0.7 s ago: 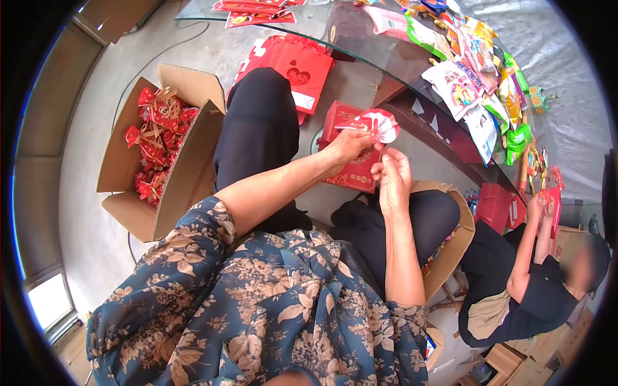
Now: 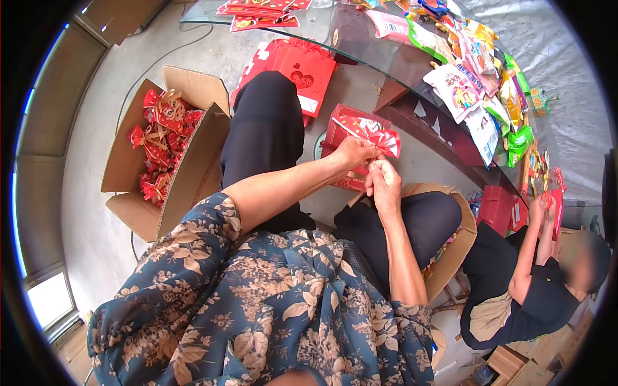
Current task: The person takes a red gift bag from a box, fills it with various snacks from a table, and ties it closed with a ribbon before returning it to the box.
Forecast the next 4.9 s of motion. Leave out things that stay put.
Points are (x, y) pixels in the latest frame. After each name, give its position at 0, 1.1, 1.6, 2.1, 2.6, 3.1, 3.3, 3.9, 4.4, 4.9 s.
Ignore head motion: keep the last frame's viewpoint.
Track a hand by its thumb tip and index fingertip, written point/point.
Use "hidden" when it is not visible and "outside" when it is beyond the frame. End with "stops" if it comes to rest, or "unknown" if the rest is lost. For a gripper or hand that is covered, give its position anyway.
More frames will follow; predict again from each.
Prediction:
red gift bag: (369, 134) (374, 152) (374, 163) (368, 166) (367, 170) (363, 174) (368, 172) (368, 173) (374, 170) (367, 171)
gold ribbon: (365, 186) (380, 160) (385, 157) (380, 160) (381, 161) (372, 182) (375, 179) (379, 167) (385, 165) (379, 161)
left hand: (379, 150)/(379, 157) (377, 158)/(375, 160) (380, 155)/(380, 156) (380, 159)/(382, 157) (378, 157)/(377, 155) (377, 166)/(379, 163) (377, 169)/(382, 165) (374, 166)/(375, 162) (384, 160)/(383, 160) (375, 154)/(373, 155)
right hand: (371, 164)/(367, 171) (395, 158)/(391, 155) (391, 156)/(388, 150) (377, 160)/(376, 153) (383, 158)/(383, 157) (387, 166)/(389, 167) (387, 167)/(391, 166) (385, 167)/(389, 166) (392, 164)/(396, 166) (384, 166)/(390, 167)

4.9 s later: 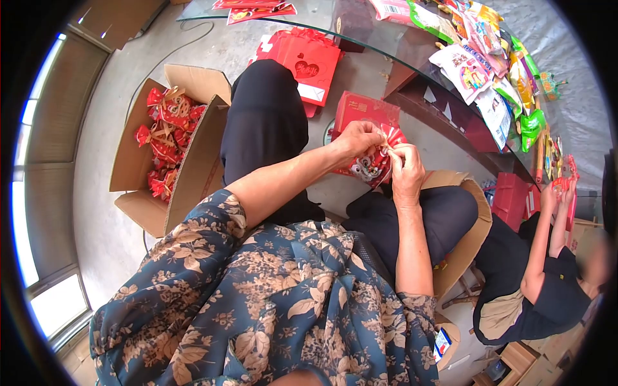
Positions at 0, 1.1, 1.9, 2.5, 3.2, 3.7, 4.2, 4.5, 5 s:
red gift bag: (376, 157) (380, 147) (378, 145) (387, 149) (383, 149) (382, 146) (358, 58) (150, 61) (170, 111)
gold ribbon: (387, 147) (383, 149) (382, 148) (378, 154) (375, 155) (374, 153) (334, 63) (137, 77) (172, 108)
left hand: (383, 139)/(381, 140) (381, 126)/(380, 133) (374, 121)/(368, 125) (381, 133)/(379, 134) (375, 145)/(374, 138) (373, 141)/(372, 135) (324, 58)/(320, 51) (149, 71)/(144, 58) (171, 107)/(165, 107)
right hand: (393, 151)/(399, 152) (389, 152)/(389, 155) (392, 153)/(393, 159) (405, 146)/(398, 146) (401, 149)/(407, 146) (396, 149)/(394, 147) (417, 150)/(406, 149) (404, 143)/(394, 143) (392, 145)/(384, 149)

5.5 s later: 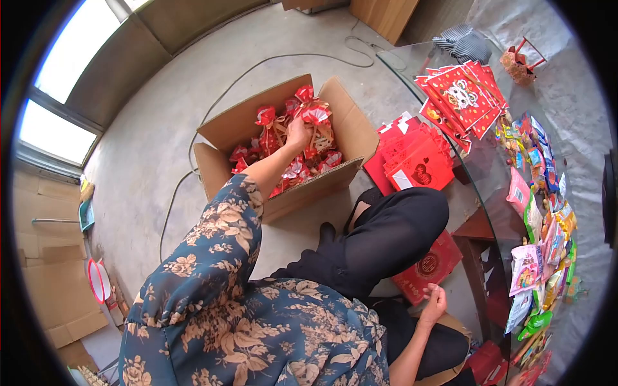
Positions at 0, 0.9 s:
left hand: (311, 126)/(310, 120) (311, 101)/(306, 90)
right hand: (437, 287)/(430, 285) (456, 296)/(447, 294)

